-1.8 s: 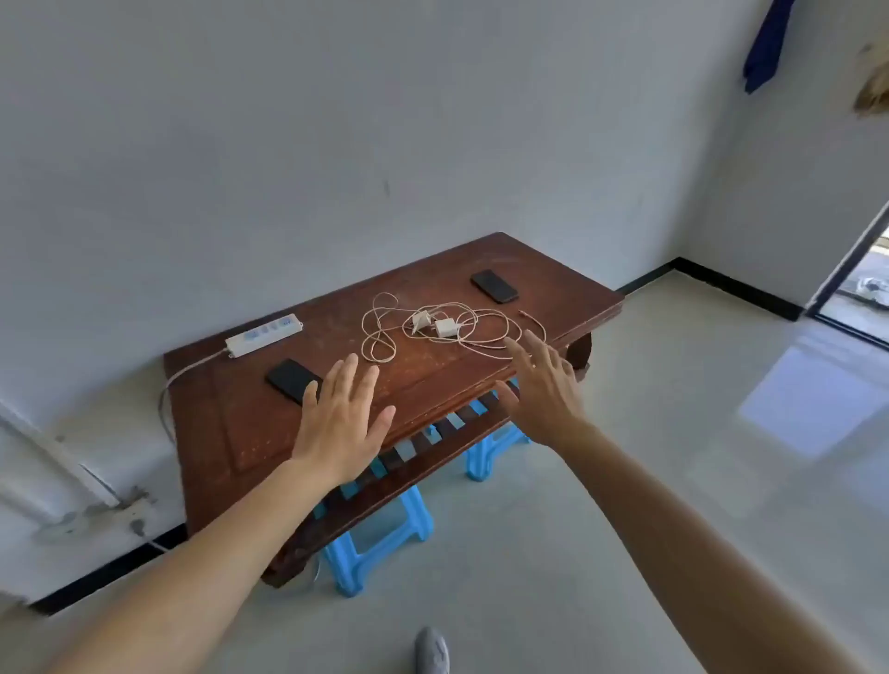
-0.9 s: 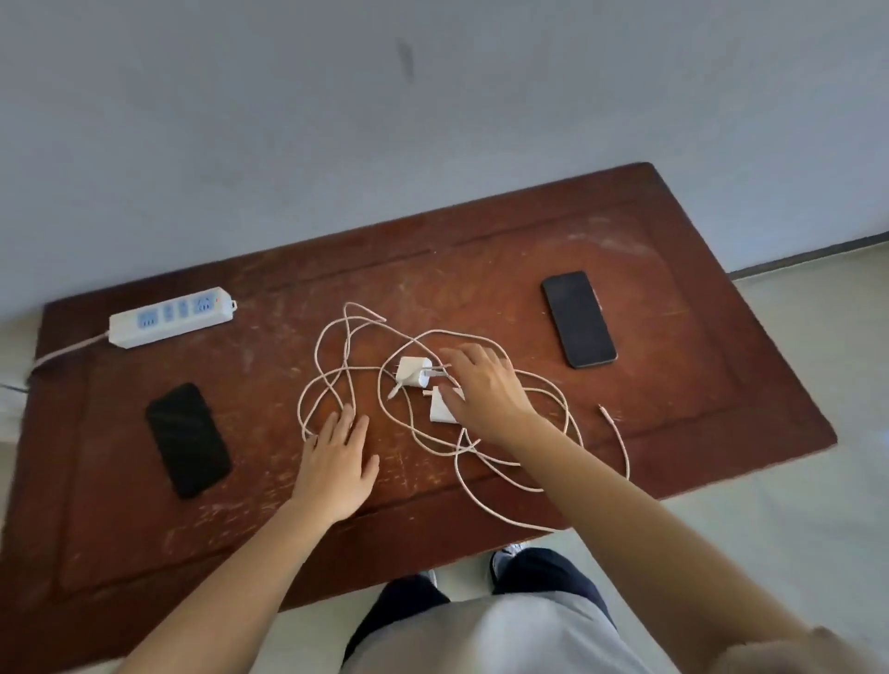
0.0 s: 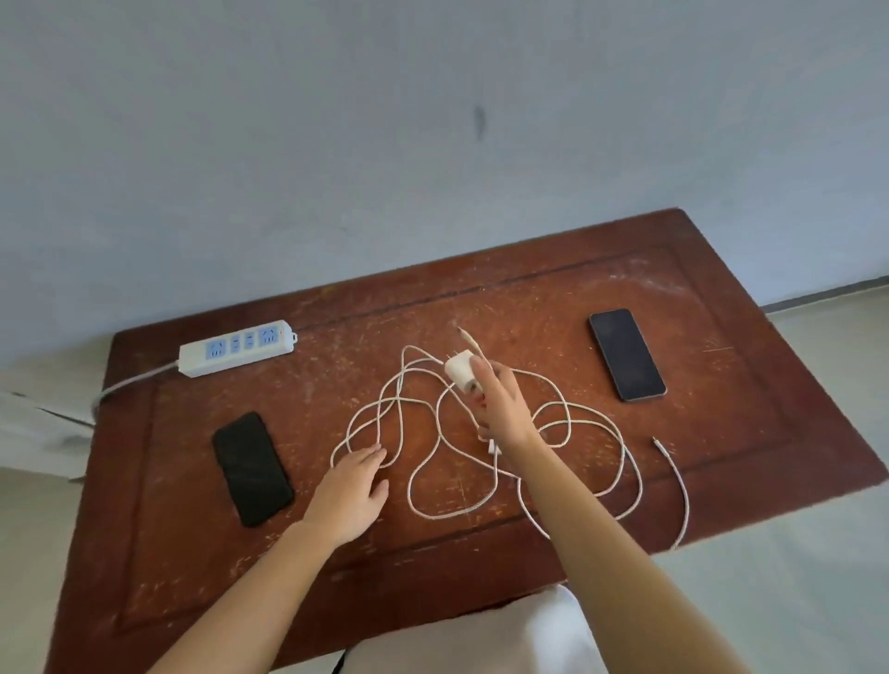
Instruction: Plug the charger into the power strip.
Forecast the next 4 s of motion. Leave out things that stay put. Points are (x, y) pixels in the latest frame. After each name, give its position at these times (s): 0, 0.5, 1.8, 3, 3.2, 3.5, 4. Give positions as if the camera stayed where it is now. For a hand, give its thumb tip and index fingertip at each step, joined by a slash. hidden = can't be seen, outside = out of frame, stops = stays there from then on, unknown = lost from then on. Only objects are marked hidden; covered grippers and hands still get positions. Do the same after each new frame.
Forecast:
small white charger: (463, 370) (338, 464) (387, 402) (243, 332) (231, 331) (228, 331) (222, 336)
white charging cable: (400, 410) (372, 418) (341, 437) (329, 437) stops
left hand: (389, 474)/(386, 440) (316, 411)/(340, 430) (215, 428)/(222, 424) (201, 432)/(212, 383) (199, 426)/(211, 378) (198, 429)/(210, 380) (207, 416)/(213, 383)
right hand: (471, 362)/(474, 367) (357, 458)/(354, 447) (367, 400)/(402, 398) (247, 344)/(247, 321) (240, 337)/(231, 319) (237, 333)/(226, 317) (216, 347)/(214, 328)

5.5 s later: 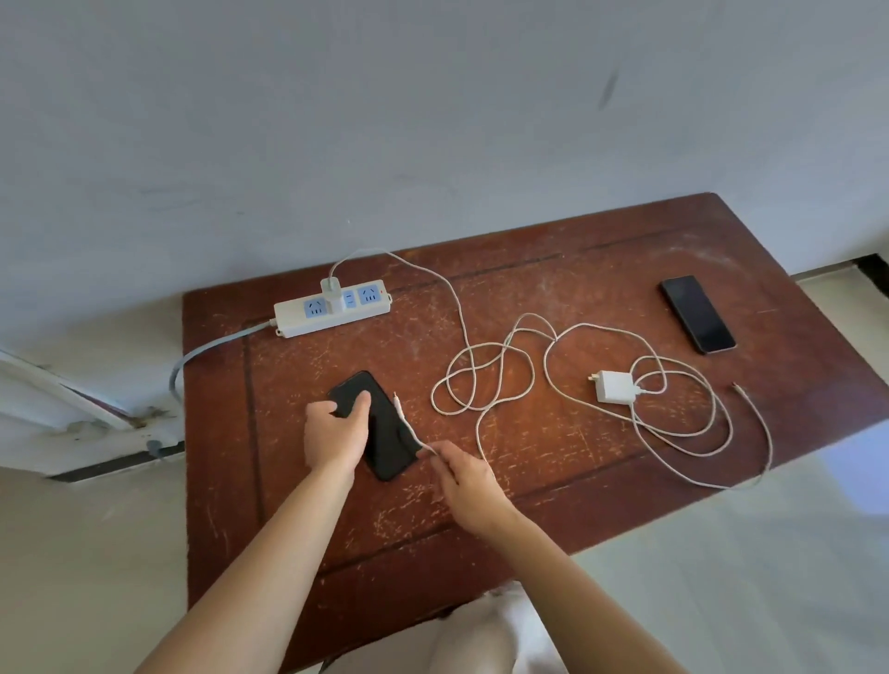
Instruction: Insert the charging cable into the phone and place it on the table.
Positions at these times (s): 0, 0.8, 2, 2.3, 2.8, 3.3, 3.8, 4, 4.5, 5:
black phone: (376, 424) (400, 390) (415, 342) (413, 341) (416, 334) (421, 339) (424, 336) (428, 344) (423, 347) (420, 348)
white charging cable: (479, 378) (476, 380) (500, 364) (500, 363) (500, 364) (499, 364) (500, 365) (492, 367) stops
left hand: (364, 395)/(337, 408) (428, 384)/(418, 390) (366, 310)/(420, 298) (365, 308)/(421, 295) (360, 293)/(430, 291) (365, 291)/(433, 298) (371, 281)/(441, 295) (380, 284)/(443, 301) (373, 290)/(427, 298) (373, 294)/(424, 303)
right hand: (436, 455)/(420, 454) (513, 445)/(505, 417) (495, 390)/(478, 395) (488, 387)/(472, 392) (485, 391)/(469, 405) (477, 403)/(461, 415) (466, 402)/(452, 404) (492, 384)/(464, 392) (484, 393)/(460, 391) (477, 398)/(455, 395)

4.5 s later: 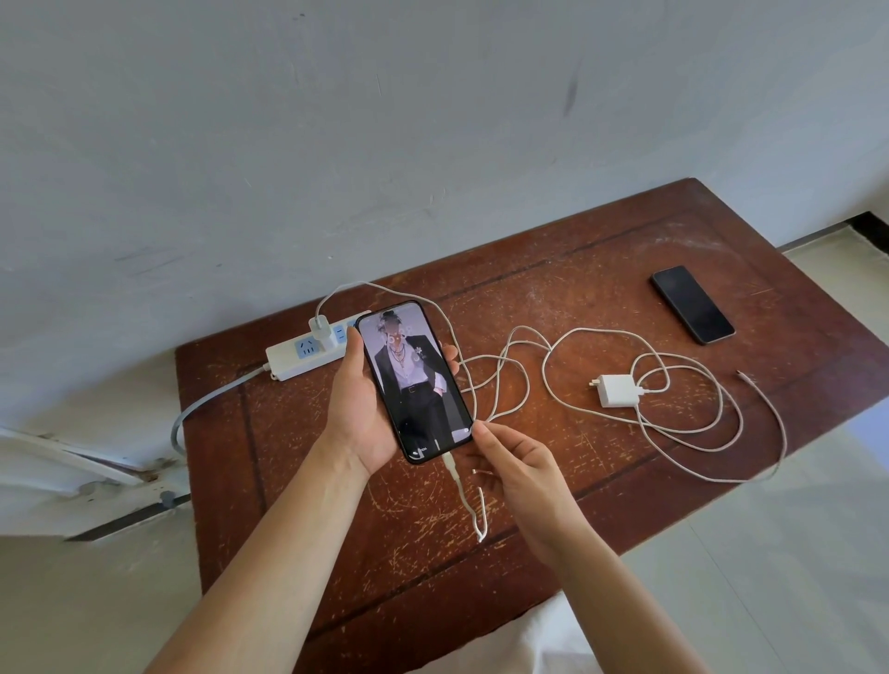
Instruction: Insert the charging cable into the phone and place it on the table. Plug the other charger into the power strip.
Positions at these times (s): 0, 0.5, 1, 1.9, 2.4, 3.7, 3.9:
large white charger: (618, 391) (618, 391) (618, 391) (618, 391) (618, 391) (631, 384) (630, 376)
black phone: (414, 381) (411, 383) (414, 385) (374, 440) stops
left hand: (357, 331)/(413, 330) (357, 335)/(411, 336) (368, 364)/(405, 350) (342, 426)/(351, 421) (337, 427)/(349, 432) (563, 393)/(566, 360) (554, 399)/(564, 362)
right hand: (479, 425)/(455, 424) (472, 429)/(451, 428) (472, 428)/(452, 427) (419, 479)/(410, 464) (421, 483)/(406, 462) (633, 403)/(623, 361) (629, 391)/(622, 357)

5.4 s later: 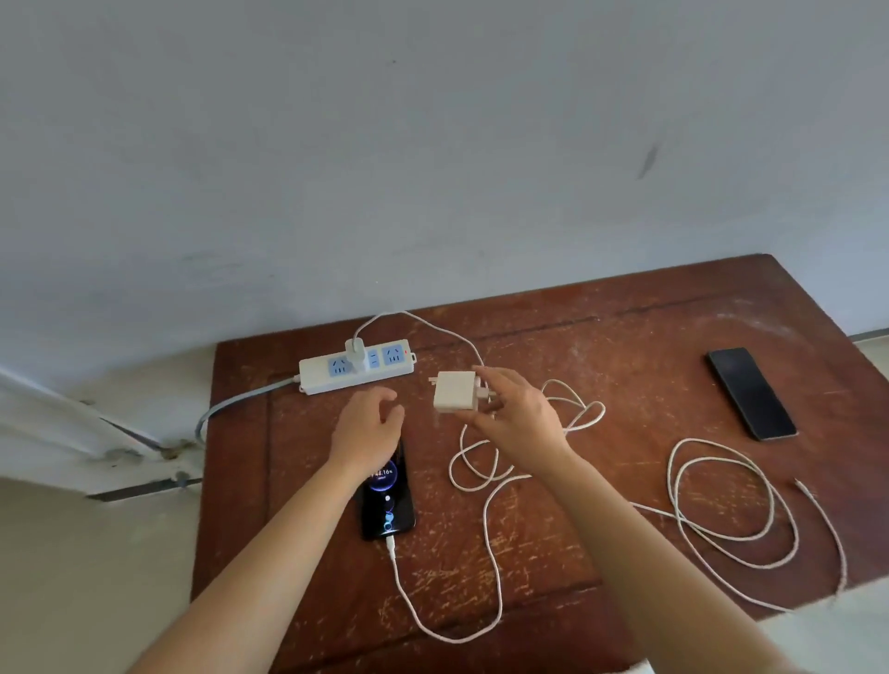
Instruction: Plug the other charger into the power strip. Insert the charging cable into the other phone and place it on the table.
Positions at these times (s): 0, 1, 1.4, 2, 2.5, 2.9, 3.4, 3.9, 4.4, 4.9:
large white charger: (456, 391) (400, 356) stops
black phone with light rim: (751, 393) (751, 393) (751, 393) (751, 393) (751, 393) (751, 393) (751, 393) (751, 393) (754, 403) (736, 451)
white charging cable: (722, 507) (710, 462) (706, 447) (717, 478) (727, 503) (727, 503) (727, 503) (739, 503) (731, 499) (749, 531)
left hand: (399, 404)/(397, 393) (353, 416)/(344, 375) (350, 417)/(344, 377) (347, 419)/(344, 374) (354, 415)/(355, 378) (545, 471)/(553, 429) (682, 484)/(669, 446) (677, 475)/(671, 439) (694, 463)/(672, 440) (708, 385)/(710, 423)
right hand: (457, 411)/(473, 365) (409, 360)/(383, 329) (401, 369)/(384, 339) (397, 367)/(381, 337) (445, 386)/(441, 338) (683, 547)/(697, 513) (820, 522)/(831, 493) (807, 430)/(805, 432) (758, 435)/(787, 445) (766, 479)/(775, 504)

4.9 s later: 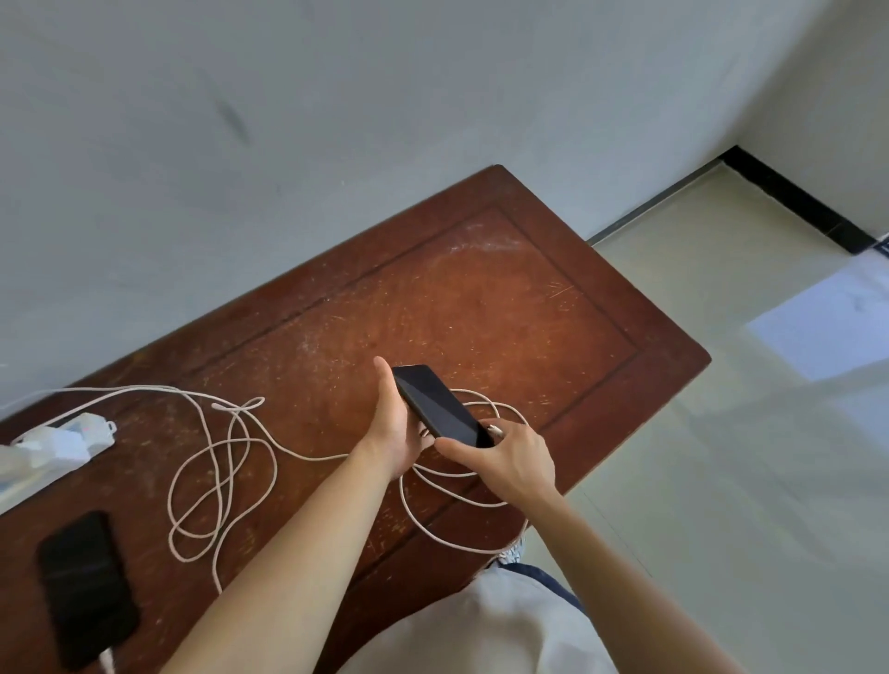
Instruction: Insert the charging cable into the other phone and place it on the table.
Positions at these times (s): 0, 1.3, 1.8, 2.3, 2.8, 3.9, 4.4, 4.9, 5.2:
black phone with light rim: (440, 406) (384, 358) (389, 357) (399, 361) (400, 360) (401, 351) (401, 346) (418, 344) (427, 334)
white charging cable: (451, 486) (434, 468) (439, 467) (438, 465) (435, 465) (442, 468) stops
left hand: (378, 358)/(431, 379) (300, 326)/(399, 306) (308, 317)/(410, 307) (324, 306)/(433, 314) (324, 300)/(434, 314) (326, 278)/(443, 301) (325, 275)/(439, 298) (343, 297)/(418, 303) (398, 340)/(410, 328)
right hand: (437, 439)/(470, 450) (457, 442)/(443, 435) (457, 440)/(448, 450) (461, 446)/(452, 454) (453, 444)/(442, 454) (473, 408)/(456, 411) (472, 398)/(454, 404) (485, 378)/(462, 378) (481, 360)/(465, 363)

